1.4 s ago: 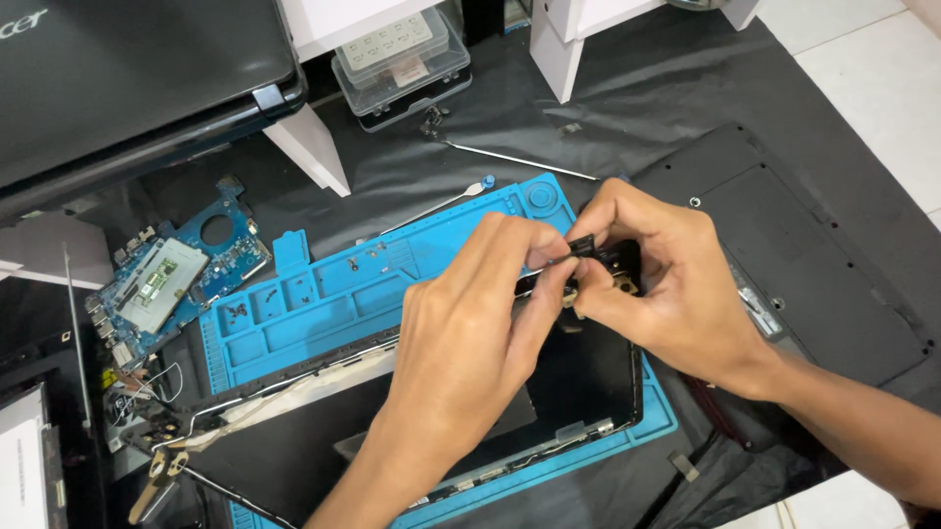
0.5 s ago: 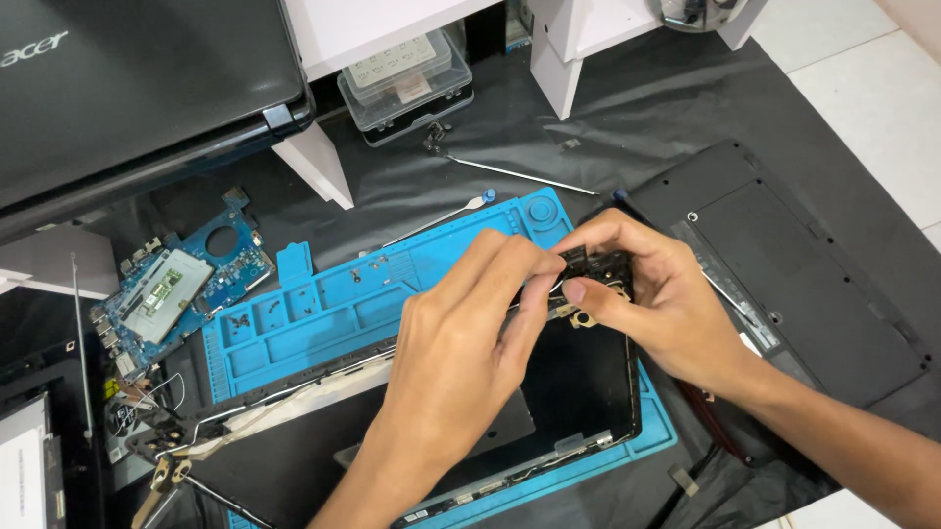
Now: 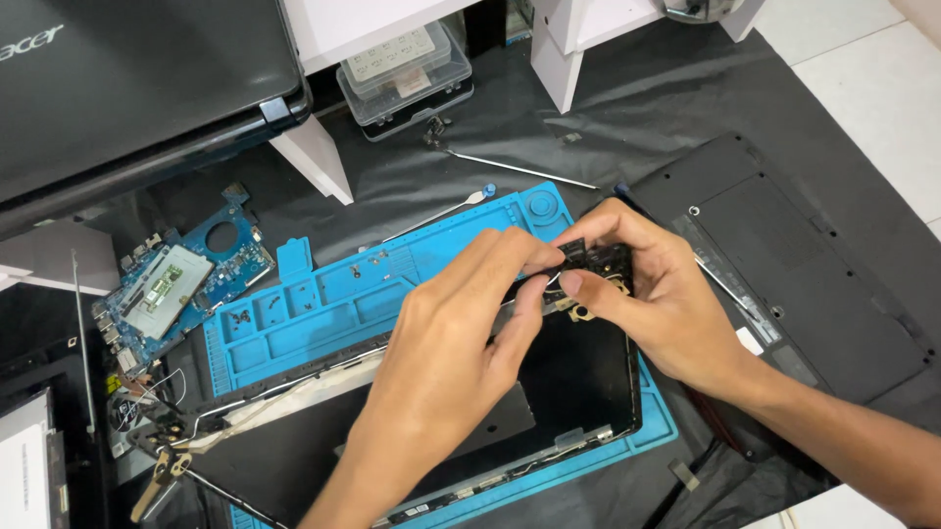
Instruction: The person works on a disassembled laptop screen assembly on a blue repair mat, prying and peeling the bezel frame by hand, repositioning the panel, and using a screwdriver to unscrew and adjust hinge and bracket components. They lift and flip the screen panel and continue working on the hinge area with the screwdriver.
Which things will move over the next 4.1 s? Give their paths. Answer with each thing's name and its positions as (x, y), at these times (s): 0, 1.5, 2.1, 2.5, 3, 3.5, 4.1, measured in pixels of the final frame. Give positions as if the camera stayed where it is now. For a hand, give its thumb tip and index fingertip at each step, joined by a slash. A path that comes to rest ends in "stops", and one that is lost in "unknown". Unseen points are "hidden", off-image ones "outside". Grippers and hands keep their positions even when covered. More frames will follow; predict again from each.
left hand: (543, 289)/(544, 257) (544, 293)/(553, 264) (543, 289)/(550, 264) (547, 291)/(554, 265) (554, 301)/(555, 265) (563, 287)/(552, 262) (562, 280)/(542, 267)
right hand: (568, 282)/(563, 257) (573, 282)/(564, 254) (580, 277)/(566, 225) (577, 274)/(569, 236) (578, 279)/(566, 253) (581, 280)/(573, 245) (582, 279)/(571, 244)

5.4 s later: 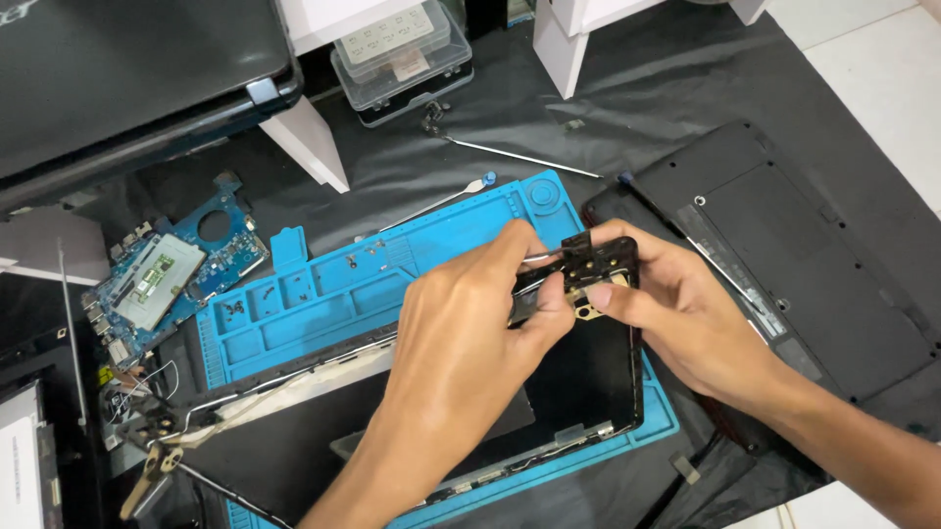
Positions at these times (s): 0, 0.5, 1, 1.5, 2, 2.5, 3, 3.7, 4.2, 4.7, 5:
black laptop lid cover: (429, 414) (430, 418) (430, 418) (430, 416) (431, 416) (429, 417) (429, 420) (416, 410) (433, 404) (441, 398) (428, 398)
left hand: (561, 287)/(527, 270) (567, 294)/(535, 272) (564, 293)/(534, 269) (562, 290)/(534, 272) (560, 289)/(531, 277) (559, 291)/(532, 274) (560, 295)/(531, 278) (550, 290)/(524, 261) (520, 272)/(478, 265) (447, 292)/(409, 227) (290, 379)/(282, 349)
right hand: (594, 297)/(572, 269) (592, 296)/(592, 281) (596, 291)/(596, 285) (595, 291)/(589, 270) (592, 293)/(583, 278) (592, 296)/(581, 273) (611, 328)/(587, 266) (573, 274)/(573, 280) (522, 261)/(524, 249) (495, 267)/(497, 258) (464, 270)/(467, 263)

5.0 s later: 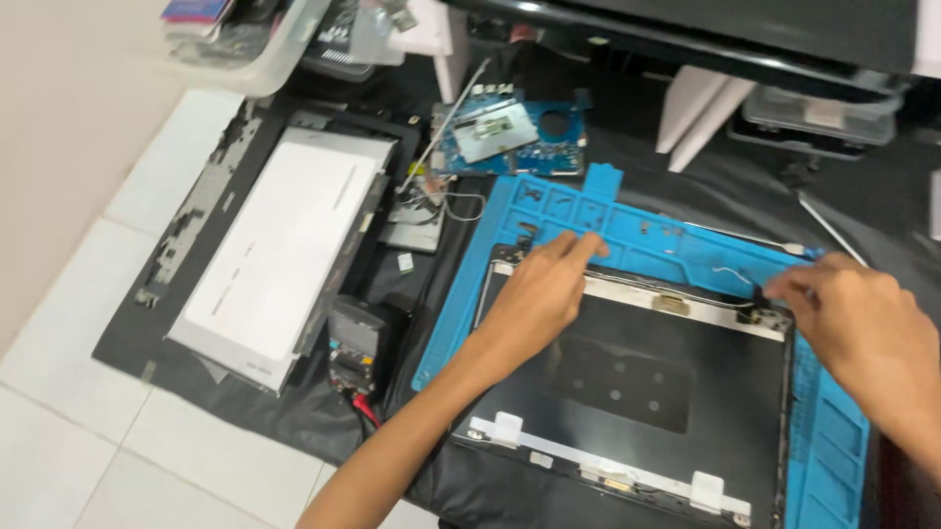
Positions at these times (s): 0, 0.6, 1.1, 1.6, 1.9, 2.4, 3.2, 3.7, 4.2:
white-backed LCD panel with black bezel: (282, 253) (282, 253) (268, 251) (268, 257) (261, 260) (254, 259) (201, 238) (274, 247) (267, 245)
metal hinge with long thin bracket: (443, 128) (438, 121) (485, 110) (538, 180) (566, 219) stops
left hand: (579, 277)/(601, 250) (389, 230)/(382, 218) (359, 285)/(326, 223) (354, 283)/(331, 239) (351, 284)/(331, 261) (202, 295)/(192, 270) (138, 358)/(176, 332) (185, 310)/(187, 327) (152, 328)/(156, 316)
right hand: (773, 294)/(773, 290) (423, 180)/(401, 163) (454, 179)/(425, 170) (494, 232)/(496, 214) (375, 241)/(379, 247) (318, 225)/(326, 232) (280, 169)/(277, 172) (354, 225)/(367, 234) (463, 286)/(451, 273)

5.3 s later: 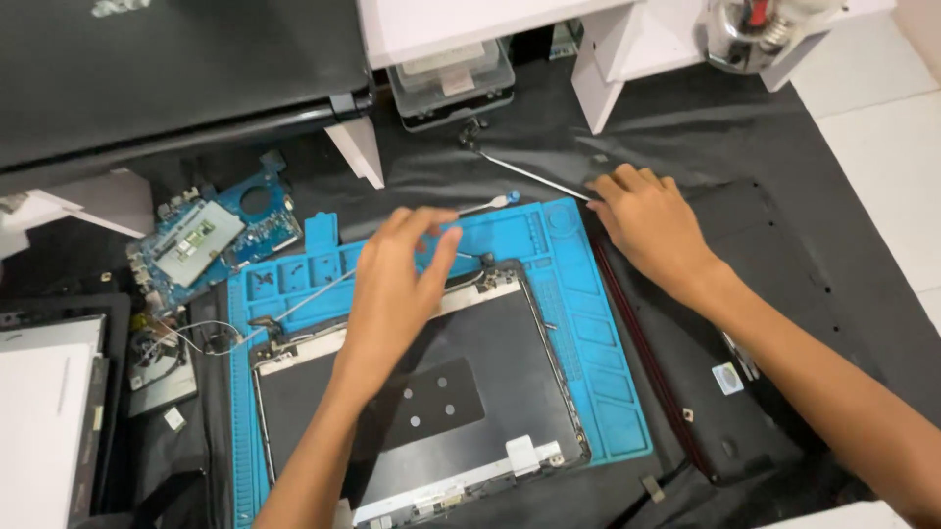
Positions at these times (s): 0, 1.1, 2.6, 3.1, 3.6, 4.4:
metal hinge with long thin bracket: (529, 175) (545, 266) (574, 348) (586, 376) (542, 338) (550, 336)
left hand: (456, 234)/(450, 215) (497, 194)/(501, 180) (531, 291)/(541, 273) (524, 283)/(526, 266) (512, 256)/(512, 244) (511, 259)/(504, 250)
right hand: (597, 208)/(597, 188) (573, 358)/(574, 313) (560, 319)/(545, 323) (547, 300)/(536, 310) (543, 362)/(550, 326) (554, 365)/(551, 325)

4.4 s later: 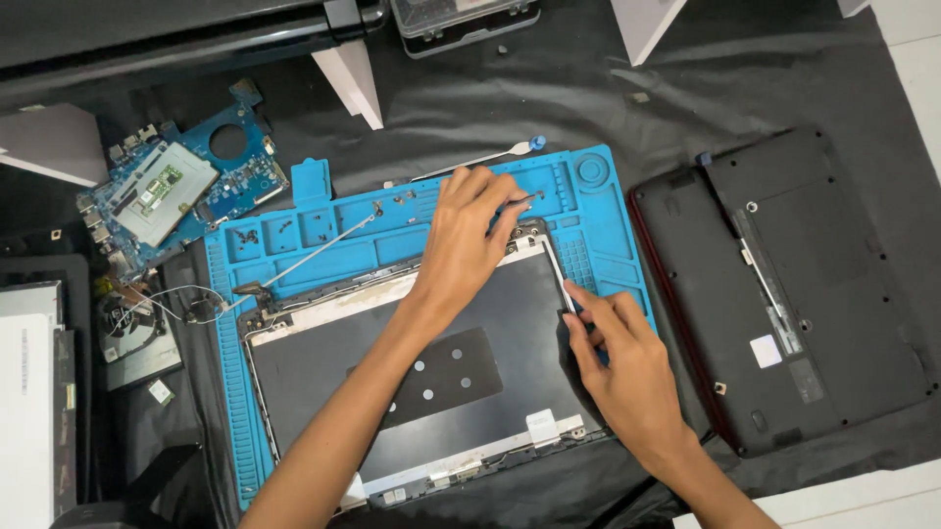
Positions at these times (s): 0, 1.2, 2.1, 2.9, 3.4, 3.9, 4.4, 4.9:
metal hinge with long thin bracket: (566, 297) (570, 305) (568, 300) (567, 309) (574, 314) (574, 315) (570, 305) (563, 300)
left hand: (524, 209)/(516, 198) (514, 210)/(516, 197) (495, 218)/(496, 191) (520, 293)/(547, 241) (526, 294)/(550, 251) (525, 292)/(551, 252) (519, 291)/(549, 243) (516, 295)/(543, 241)
right hand: (569, 326)/(567, 284) (573, 328)/(569, 287) (535, 202)/(539, 185) (532, 202)/(536, 193) (535, 198)/(537, 190) (541, 200)/(541, 194) (538, 191)/(537, 186) (525, 199)/(530, 189)

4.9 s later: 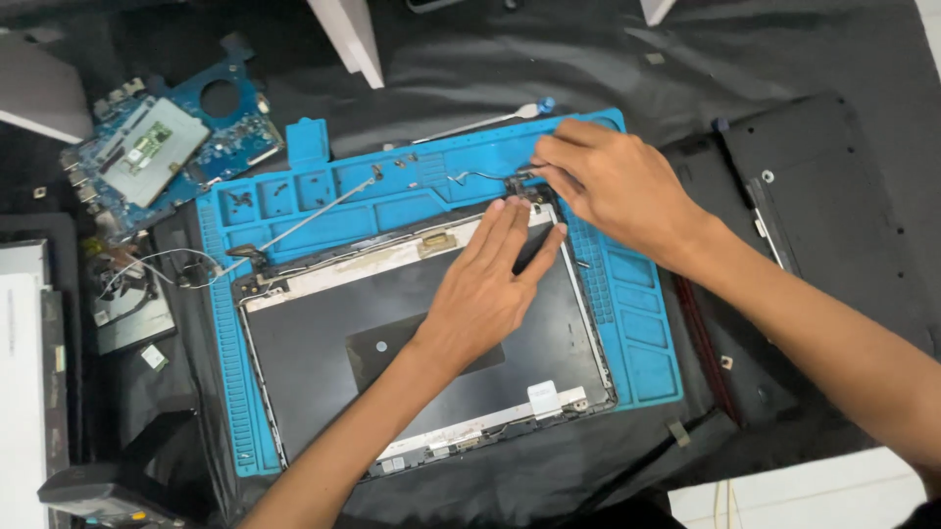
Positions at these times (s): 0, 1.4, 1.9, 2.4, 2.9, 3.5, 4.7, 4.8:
black screwdriver with blue cap: (753, 203) (780, 201) (509, 122) (423, 152) (411, 160) (605, 191) (701, 194) (694, 195)
left hand: (528, 277)/(559, 220) (512, 277)/(560, 227) (527, 281)/(560, 234) (522, 281)/(554, 236) (519, 277)/(536, 249) (537, 263)/(526, 236) stops
right hand: (541, 175)/(547, 164) (766, 211)/(792, 174) (525, 156)/(505, 119) (421, 180)/(420, 160) (419, 185)/(412, 165) (574, 238)/(561, 219) (705, 208)/(734, 169) (698, 206)/(724, 171)

